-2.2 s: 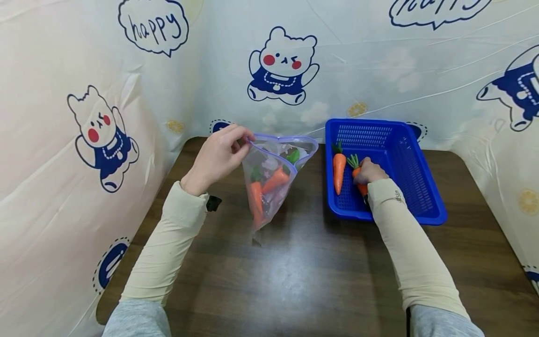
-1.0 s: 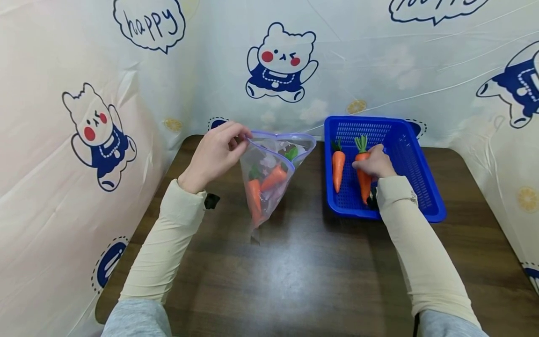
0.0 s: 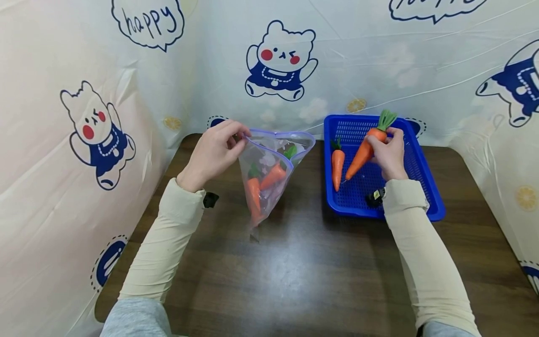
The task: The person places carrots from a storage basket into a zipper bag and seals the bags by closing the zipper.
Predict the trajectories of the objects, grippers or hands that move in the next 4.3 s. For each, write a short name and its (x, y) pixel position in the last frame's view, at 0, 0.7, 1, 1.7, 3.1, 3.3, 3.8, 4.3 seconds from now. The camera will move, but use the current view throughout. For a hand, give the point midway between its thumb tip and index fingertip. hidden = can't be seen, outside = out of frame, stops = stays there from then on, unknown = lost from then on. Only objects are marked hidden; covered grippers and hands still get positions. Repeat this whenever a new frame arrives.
carrot with thin green stalks: (365, 153) (368, 120) (362, 111) (317, 124) (271, 191) (278, 186) (271, 193) (272, 190)
right hand: (370, 131) (381, 106) (378, 96) (327, 105) (330, 124) (344, 124) (344, 137) (341, 143)

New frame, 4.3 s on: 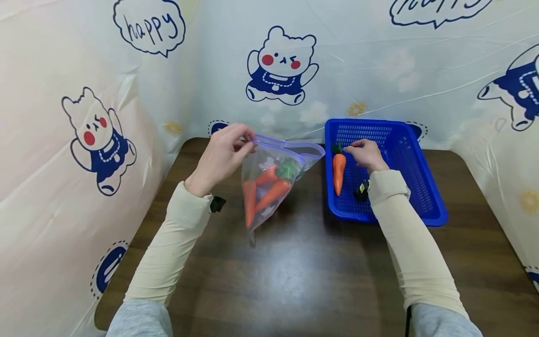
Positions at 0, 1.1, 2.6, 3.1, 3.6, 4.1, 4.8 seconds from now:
carrot with broad green leaves: (339, 172) (340, 181) (350, 166) (352, 144) (350, 121) (340, 116) (311, 125)
right hand: (342, 147) (332, 164) (341, 147) (349, 125) (352, 104) (343, 97) (312, 109)

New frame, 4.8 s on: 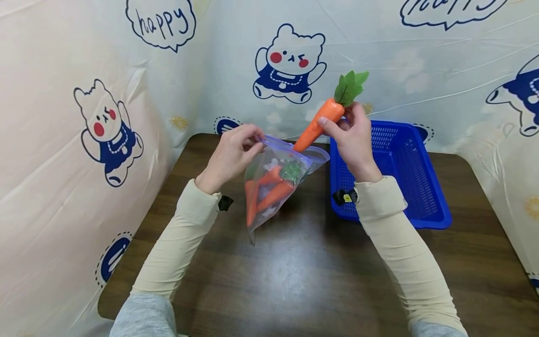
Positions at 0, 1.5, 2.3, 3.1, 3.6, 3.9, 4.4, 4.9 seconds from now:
clear zipper bag with purple seal: (275, 182) (278, 182) (277, 189) (279, 193) (285, 182) (284, 183) (285, 174) (282, 162)
carrot with broad green leaves: (320, 123) (275, 204) (279, 212) (292, 211) (300, 198) (299, 200) (303, 194) (295, 182)
left hand: (255, 142) (257, 142) (261, 144) (262, 152) (240, 150) (250, 153) (240, 148) (214, 132)
right hand: (320, 107) (304, 134) (308, 145) (301, 149) (304, 141) (302, 140) (313, 134) (330, 126)

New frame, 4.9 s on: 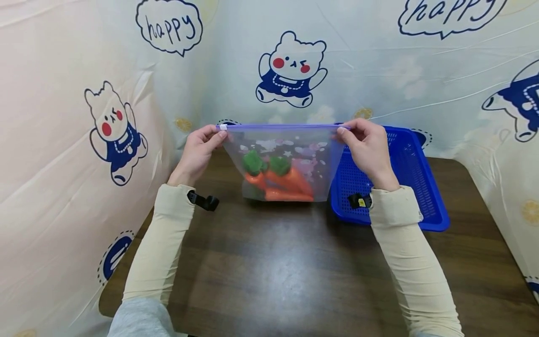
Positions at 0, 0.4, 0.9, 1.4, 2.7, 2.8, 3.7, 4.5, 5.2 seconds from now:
clear zipper bag with purple seal: (284, 163) (282, 168) (283, 171) (276, 173) (275, 175) (274, 175) (262, 174) (267, 173) (267, 190)
carrot with broad green leaves: (296, 183) (294, 189) (296, 192) (290, 193) hidden hidden (277, 196) (280, 196) (279, 220)
left hand: (218, 133) (218, 133) (218, 139) (222, 139) (222, 144) (220, 143) (197, 137) (201, 135) (207, 142)
right hand: (331, 129) (332, 133) (329, 133) (278, 136) (228, 142) (229, 142) (279, 139) (315, 140) (317, 154)

